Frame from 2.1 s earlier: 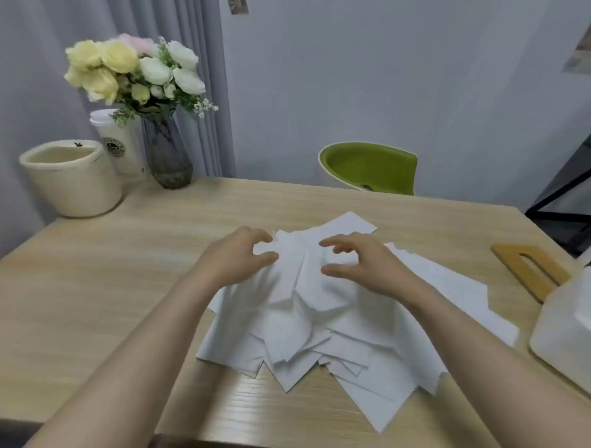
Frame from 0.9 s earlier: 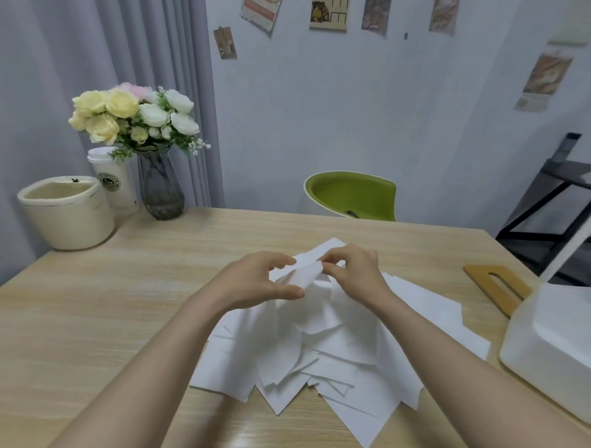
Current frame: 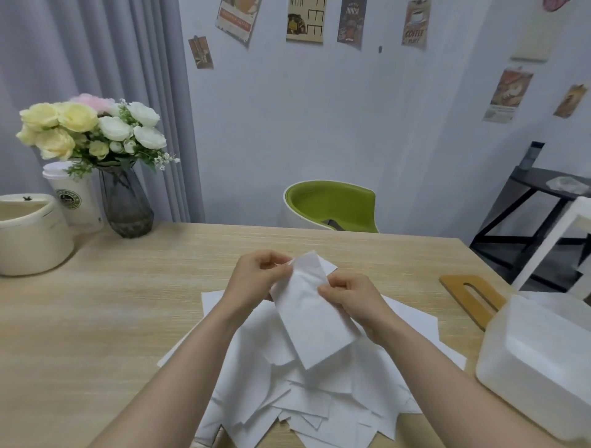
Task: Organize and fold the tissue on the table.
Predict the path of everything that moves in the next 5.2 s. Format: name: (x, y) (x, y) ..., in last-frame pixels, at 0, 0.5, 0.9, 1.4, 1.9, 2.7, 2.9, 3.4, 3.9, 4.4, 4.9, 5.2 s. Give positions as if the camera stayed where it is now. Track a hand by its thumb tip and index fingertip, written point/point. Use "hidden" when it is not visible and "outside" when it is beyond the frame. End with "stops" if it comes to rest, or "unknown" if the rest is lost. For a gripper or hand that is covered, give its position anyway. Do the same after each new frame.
white folded tissue: (311, 312) (289, 309) (226, 318) (204, 324) (200, 318) (284, 326) (287, 325) (287, 325) (286, 325) (277, 327) (255, 335) (256, 335)
white folded tissue: hidden hidden (258, 314) (258, 314) (258, 314) (339, 332) (345, 291) (293, 319) (290, 323) (278, 326) (256, 334) (257, 334)
left hand: (290, 268)/(293, 265) (278, 295)/(285, 295) (220, 304)/(224, 301) (197, 307)/(203, 306) (191, 304)/(194, 302) (266, 309)/(276, 306) (266, 306)/(278, 308) (261, 299)/(280, 304) (260, 292)/(283, 299) (264, 312)/(272, 303) (246, 320)/(251, 316) (246, 318)/(253, 315)
right hand: (319, 290)/(319, 298) (311, 298)/(304, 298) (312, 311)/(305, 301) (242, 342)/(258, 311) (244, 351)/(263, 350) (348, 316)/(344, 310) (362, 291)/(358, 286) (314, 307)/(311, 310) (312, 309)/(310, 316) (326, 308)/(321, 309) (316, 324)/(323, 300) (306, 321)/(337, 292)

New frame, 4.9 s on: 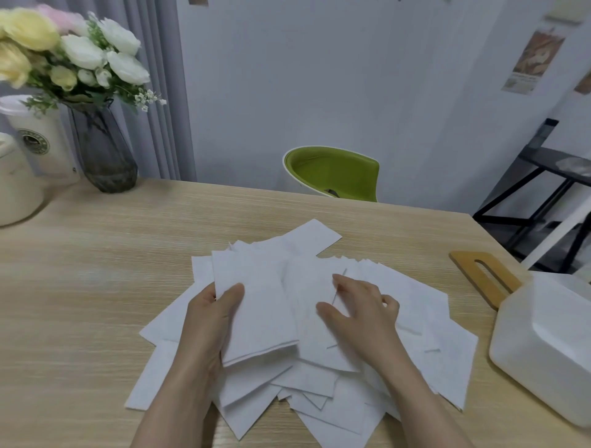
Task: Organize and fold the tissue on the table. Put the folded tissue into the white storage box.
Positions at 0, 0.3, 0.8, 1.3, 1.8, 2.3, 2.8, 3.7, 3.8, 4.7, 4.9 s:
white folded tissue: (253, 306) (254, 306) (257, 306) (257, 300) (302, 300) (294, 307) (318, 303) (321, 281) (335, 276) (552, 310) (575, 325)
white folded tissue: (312, 305) (312, 305) (309, 301) (350, 280) (341, 300) (327, 309) (323, 294) (322, 281) (336, 276) (548, 310) (570, 325)
left hand: (243, 288)/(249, 285) (243, 287)/(251, 284) (245, 287)/(253, 283) (244, 282)/(250, 278) (294, 267)/(314, 271) (285, 272)/(304, 275) (280, 273)/(306, 275) (293, 261)/(310, 256) (315, 262)/(330, 256) (518, 297)/(494, 231) (526, 310)/(528, 251)
right hand: (323, 296)/(331, 270) (311, 293)/(344, 263) (309, 294)/(320, 294) (372, 273)/(368, 256) (348, 277)/(343, 266) (337, 295)/(335, 301) (341, 280)/(338, 289) (340, 303)/(356, 270) (348, 306)/(361, 278) (552, 337)/(551, 310) (570, 352)/(569, 325)

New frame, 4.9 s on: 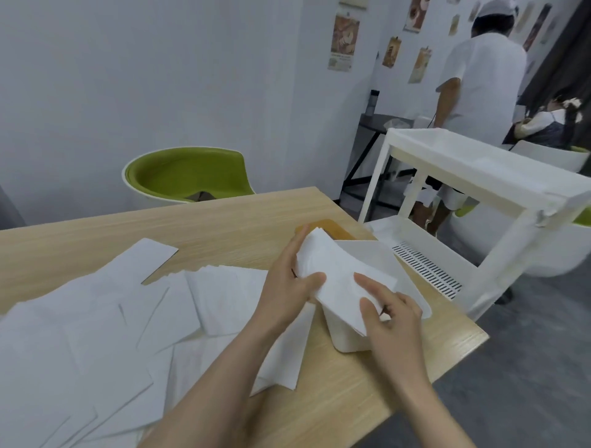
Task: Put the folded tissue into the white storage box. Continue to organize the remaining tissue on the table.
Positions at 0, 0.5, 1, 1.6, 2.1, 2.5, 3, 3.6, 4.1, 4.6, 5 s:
white folded tissue: (344, 279) (383, 294) (381, 295) (365, 303) (365, 303) hidden hidden hidden hidden hidden hidden
white folded tissue: (344, 279) (383, 294) (381, 295) (365, 303) (365, 303) hidden hidden hidden hidden hidden hidden
white folded tissue: hidden hidden hidden hidden hidden hidden (170, 317) (182, 309) (149, 327) (104, 369) (12, 401)
left hand: (322, 274)/(312, 219) (352, 285)/(363, 262) (354, 277)/(361, 260) (347, 281)/(345, 292) (316, 277)/(325, 260) (167, 316)/(173, 283) (18, 385)/(50, 337) (152, 329)/(161, 301) (142, 337)/(161, 322) (73, 372)/(82, 343) outside
right hand: (360, 298)/(352, 275) (408, 312)/(393, 294) (399, 300)/(397, 299) (403, 295)/(393, 293) (367, 296)/(360, 279) (266, 321)/(256, 303) (186, 342)/(174, 306) (225, 300)/(208, 287) (127, 385)/(118, 357) (132, 367)/(142, 323) (82, 363)/(71, 328)

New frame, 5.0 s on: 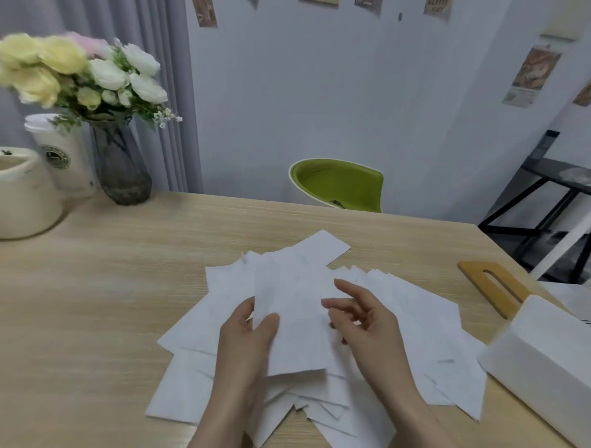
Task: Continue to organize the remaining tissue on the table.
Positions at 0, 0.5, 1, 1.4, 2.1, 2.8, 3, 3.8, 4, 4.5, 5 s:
white folded tissue: (290, 319) (223, 325) (222, 326) (254, 319) (296, 320) (320, 325) (321, 325) (276, 321) (240, 319) (236, 328) (247, 319)
white folded tissue: hidden (276, 318) (277, 315) (333, 310) (372, 289) (327, 322) (326, 321) (277, 319) (241, 318) (237, 327) (247, 318)
white folded tissue: hidden hidden hidden hidden hidden hidden hidden hidden (293, 315) (285, 316) (310, 313)
left hand: (277, 317)/(281, 298) (213, 326)/(213, 307) (211, 327)/(213, 308) (234, 322)/(236, 301) (268, 312)/(287, 302) (287, 303)/(309, 296) (286, 302)/(309, 297) (252, 311)/(262, 295) (220, 312)/(228, 300) (215, 321)/(224, 306) (226, 312)/(234, 299)
right hand: (333, 312)/(333, 283) (289, 303)/(295, 274) (291, 302)/(290, 284) (357, 289)/(349, 289) (394, 283)/(386, 284) (342, 303)/(333, 303) (341, 302)/(333, 304) (317, 314)/(317, 296) (314, 315)/(315, 295) (285, 326)/(291, 308) (340, 309)/(333, 304)

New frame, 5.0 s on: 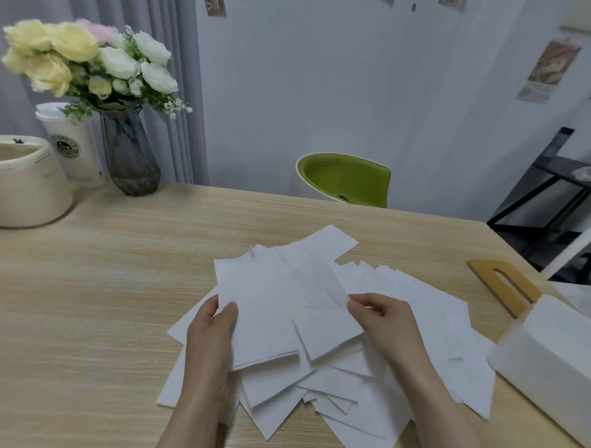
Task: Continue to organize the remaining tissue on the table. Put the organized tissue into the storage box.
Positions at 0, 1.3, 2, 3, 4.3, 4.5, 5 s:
white folded tissue: (256, 312) (300, 319) (326, 317) (378, 314) (493, 304) (545, 309) outside
white folded tissue: (256, 311) (299, 318) hidden hidden hidden hidden hidden
white folded tissue: (319, 308) (351, 312) (358, 300) (377, 313) (489, 304) (540, 309) outside
left hand: (235, 305)/(244, 292) (278, 312)/(292, 298) (305, 295)/(317, 285) (351, 294)/(369, 287) (456, 291)/(426, 247) (502, 294)/(500, 266) (578, 314)/(575, 296)
right hand: (349, 304)/(342, 299) (372, 318)/(368, 320) (388, 302)/(383, 298) (397, 308)/(412, 278) (528, 337)/(525, 310) (578, 339)/(576, 316) outside

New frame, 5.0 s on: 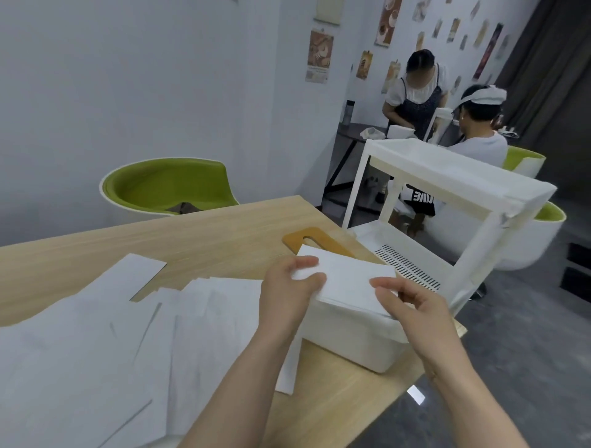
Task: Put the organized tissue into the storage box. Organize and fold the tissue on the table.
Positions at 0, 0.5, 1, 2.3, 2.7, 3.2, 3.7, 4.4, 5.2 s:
white folded tissue: (345, 281) (365, 295) (360, 304) (340, 305) hidden hidden hidden hidden hidden
white folded tissue: (345, 281) (365, 295) (360, 304) (340, 305) hidden hidden hidden hidden hidden
white folded tissue: hidden hidden hidden hidden (206, 366) (206, 366) (169, 367) (177, 329) (11, 436)
left hand: (323, 271)/(320, 256) (343, 284)/(340, 268) (328, 283)/(321, 307) (298, 284)/(304, 266) (191, 309)/(194, 289) (135, 373)/(159, 331) (127, 368)/(135, 337) (145, 336)/(165, 326) outside
right hand: (375, 287)/(370, 282) (390, 302)/(381, 302) (384, 307)/(377, 320) (334, 300)/(329, 286) (259, 335)/(250, 323) (199, 366)/(221, 327) (150, 396)/(176, 388) (212, 318)/(212, 331) (149, 372)/(145, 354)

